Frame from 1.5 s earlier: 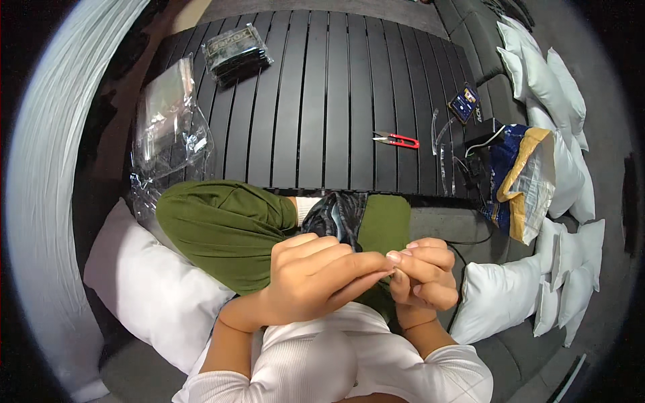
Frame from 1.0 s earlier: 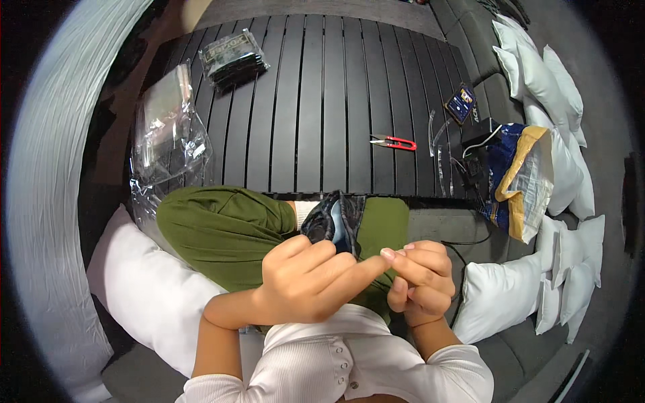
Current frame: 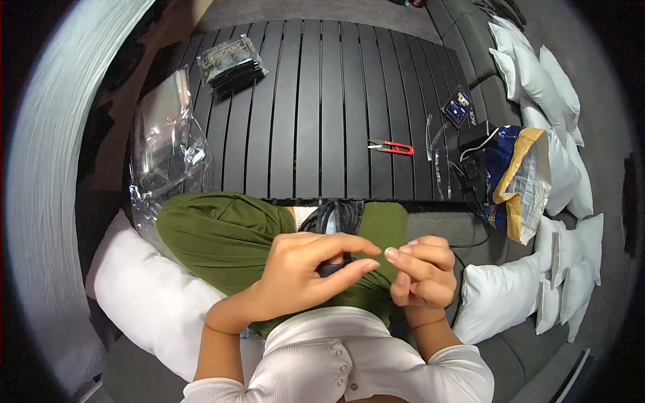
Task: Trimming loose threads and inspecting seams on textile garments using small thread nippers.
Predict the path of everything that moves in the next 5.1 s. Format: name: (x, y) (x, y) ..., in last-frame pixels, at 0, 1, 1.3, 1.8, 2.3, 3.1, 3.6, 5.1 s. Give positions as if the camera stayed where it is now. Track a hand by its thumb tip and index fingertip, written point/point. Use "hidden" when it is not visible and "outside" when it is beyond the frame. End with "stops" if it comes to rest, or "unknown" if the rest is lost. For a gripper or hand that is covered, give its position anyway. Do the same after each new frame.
dark camouflage fabric sleeve: (335, 220) (334, 221) (333, 221) (347, 266) (360, 220) (424, 210) (370, 178) (332, 182)
left hand: (368, 262)/(369, 246) (366, 270)/(362, 268) (365, 274)/(358, 273) (356, 240)/(359, 206) (384, 166)/(370, 159) (343, 220)/(337, 209) (314, 220)/(306, 202) (258, 185)/(242, 198)
right hand: (398, 265)/(415, 279) (388, 267)/(400, 282) (388, 271)/(398, 282) (371, 254)/(369, 243) (386, 245)/(368, 220) (508, 220)/(491, 208) (486, 175)/(467, 169) (430, 193)/(425, 192)

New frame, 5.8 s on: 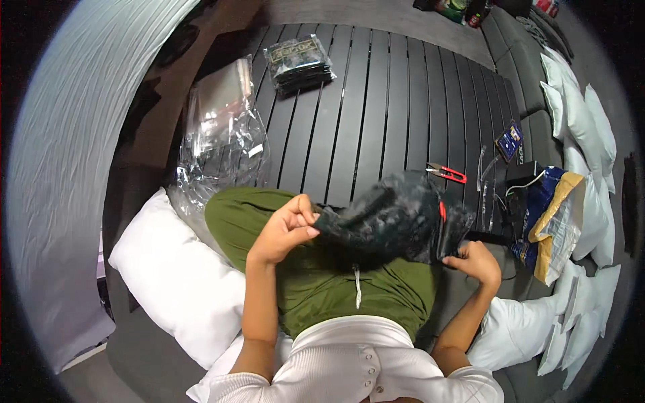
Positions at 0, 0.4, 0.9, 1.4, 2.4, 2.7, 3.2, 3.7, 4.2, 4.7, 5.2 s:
dark camouflage fabric sleeve: (393, 222) (392, 276) (396, 278) (392, 237) (419, 262) (418, 261) (415, 266) (406, 264) (399, 272) (410, 256) (401, 252)
red thread nippers: (446, 173) (446, 173) (446, 173) (446, 173) (446, 173) (437, 185) (449, 201) (434, 241) (436, 267) (466, 249) (424, 240)
left hand: (314, 232)/(303, 220) (339, 265)/(359, 204) (373, 279)/(386, 222) (384, 275)/(394, 261) (391, 256)/(397, 245) (389, 254)/(400, 244) (375, 231)/(382, 221) (379, 244)/(381, 207) (383, 248)/(385, 248) (384, 241)/(388, 217) (384, 249)/(386, 215)
right hand: (446, 261)/(467, 262) (411, 327)/(416, 313) (394, 276)/(406, 257) (394, 276)/(404, 264) (455, 171)/(462, 158) (436, 190)/(447, 180) (448, 198)/(447, 200) (400, 252)/(409, 244) (403, 260)/(412, 251) (465, 254)/(454, 245) (413, 241)/(420, 231)

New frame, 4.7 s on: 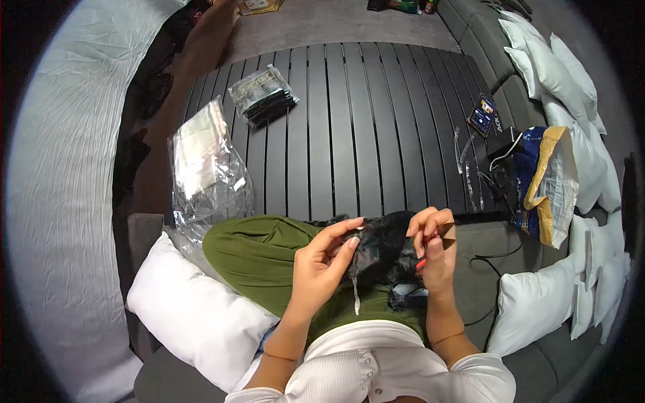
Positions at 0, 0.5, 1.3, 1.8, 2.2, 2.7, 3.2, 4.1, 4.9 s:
dark camouflage fabric sleeve: (385, 252) (377, 250) (392, 232) (389, 229) (389, 229) (389, 230) (383, 244) (387, 234) (392, 228)
red thread nippers: (439, 234) (396, 233) (384, 254) (380, 253) (379, 253) (379, 254) (402, 251) (384, 257) (378, 251)
left hand: (356, 243)/(355, 220) (358, 250)/(353, 218) (362, 261)/(362, 227) (359, 260)/(365, 229) (359, 259)/(364, 231) (359, 264)/(360, 240) (350, 251)/(348, 225) (355, 255)/(348, 220) (358, 252)/(341, 214)
right hand: (435, 239)/(428, 232) (388, 238)/(396, 227) (378, 266)/(394, 247) (377, 263)/(392, 246) (379, 263)/(393, 248) (379, 265)/(393, 250) (398, 258)/(415, 242) (379, 263)/(394, 254) (368, 258)/(384, 253)

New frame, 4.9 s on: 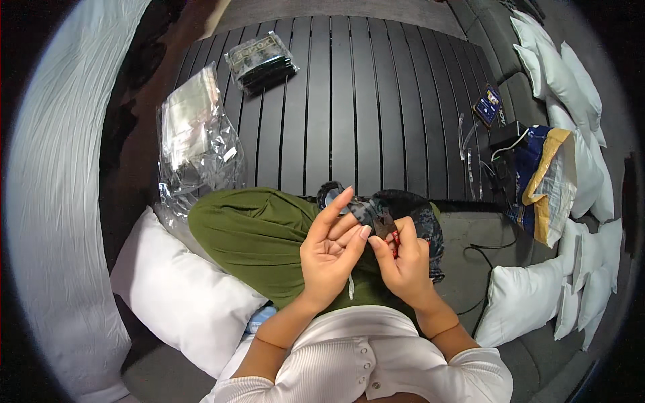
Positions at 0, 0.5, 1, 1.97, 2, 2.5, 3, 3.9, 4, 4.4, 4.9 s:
dark camouflage fabric sleeve: (401, 210) (399, 210) (388, 229) (396, 218) (397, 218) (394, 232) (389, 249) (396, 266) (396, 267) stops
red thread nippers: (391, 234) (387, 232) (419, 231) (413, 244) (415, 243) (424, 249) (426, 246) (409, 239) (409, 239) (409, 240) (404, 240)
left hand: (363, 234)/(346, 190) (355, 235)/(331, 181) (352, 231)/(326, 177) (362, 235)/(334, 176) (362, 236)/(333, 175) (379, 250)/(363, 188) (380, 235)/(385, 224) (376, 229)/(380, 210) (379, 231)/(379, 202) (380, 239)/(377, 204) (375, 233)/(371, 211)
right hand: (371, 240)/(388, 236) (370, 240)/(389, 236) (401, 237)/(414, 228) (393, 254)/(412, 227) (394, 255)/(413, 227) (391, 256)/(398, 235) (388, 245)/(401, 237) (385, 260)/(419, 241) (385, 258)/(420, 241) (387, 257)/(417, 241) (379, 255)/(416, 243)

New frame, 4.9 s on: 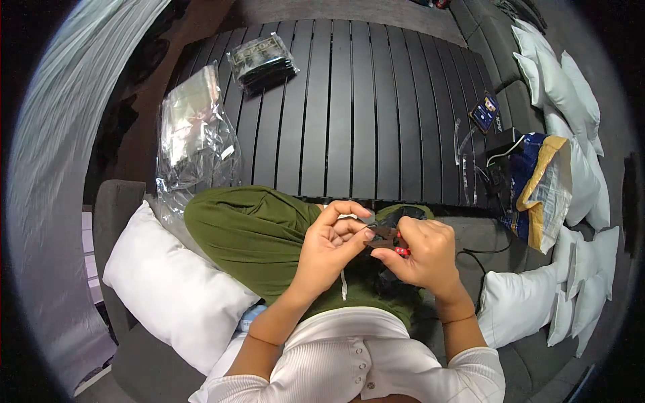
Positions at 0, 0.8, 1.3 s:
dark camouflage fabric sleeve: (391, 270) (394, 259) (395, 245)
red thread nippers: (396, 241) (405, 242) (420, 246)
left hand: (367, 233)/(363, 211) (372, 233)/(366, 216) (374, 230)/(378, 205)
right hand: (371, 255)/(407, 243) (380, 252)/(419, 246) (384, 251)/(405, 238)

